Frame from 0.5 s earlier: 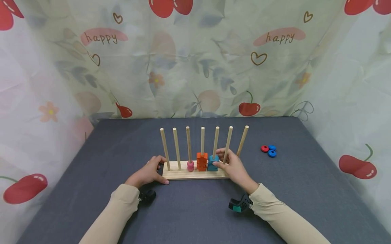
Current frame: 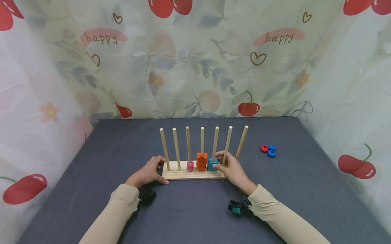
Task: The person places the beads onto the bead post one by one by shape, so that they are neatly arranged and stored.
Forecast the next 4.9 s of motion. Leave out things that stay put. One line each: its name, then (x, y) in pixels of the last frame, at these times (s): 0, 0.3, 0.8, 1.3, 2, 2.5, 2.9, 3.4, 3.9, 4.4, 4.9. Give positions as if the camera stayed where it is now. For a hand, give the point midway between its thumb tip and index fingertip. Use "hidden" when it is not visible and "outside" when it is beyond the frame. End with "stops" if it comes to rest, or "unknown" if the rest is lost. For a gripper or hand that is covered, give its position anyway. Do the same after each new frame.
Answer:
round blue bead: (272, 154) (272, 154) (272, 154) (272, 154) (272, 154) (272, 154) (272, 154) (271, 153) (271, 153) (271, 154) (264, 137)
right hand: (213, 159) (213, 159) (216, 161) (226, 169) (255, 153) (269, 144) (271, 148) (268, 151) (267, 151) (267, 152) (260, 135)

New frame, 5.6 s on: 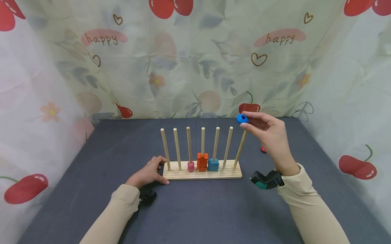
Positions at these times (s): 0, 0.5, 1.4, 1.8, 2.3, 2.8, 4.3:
round blue bead: (242, 119) (233, 125) (228, 145) (224, 162) (223, 166) stops
right hand: (242, 120) (232, 125) (227, 146) (224, 161) (224, 165) (222, 165) (268, 148)

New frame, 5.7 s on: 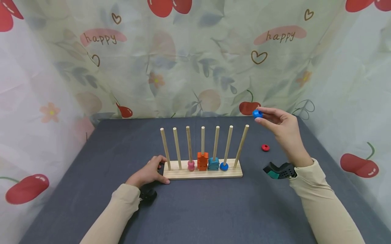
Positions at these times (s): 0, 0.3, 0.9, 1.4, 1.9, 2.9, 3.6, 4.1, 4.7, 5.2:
round blue bead: (258, 114) (241, 120) (232, 127) (228, 143) (224, 163) stops
round red bead: (265, 148) (265, 148) (265, 148) (265, 148) (265, 148) (265, 148) (265, 148) (265, 147) (262, 144) (252, 117)
right hand: (254, 115) (240, 121) (229, 128) (227, 144) (223, 161) (223, 162) (253, 143) (260, 142) (257, 142) (248, 118)

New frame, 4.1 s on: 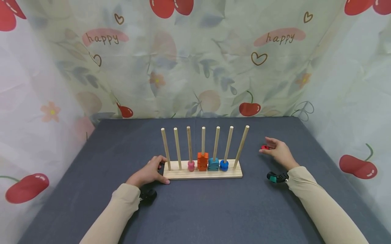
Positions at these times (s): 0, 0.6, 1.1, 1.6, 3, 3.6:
round red bead: (265, 148) (262, 145) (252, 118) (240, 121) (230, 138) (225, 160)
right hand: (260, 143) (257, 143) (248, 119) (238, 122) (227, 140) (224, 160)

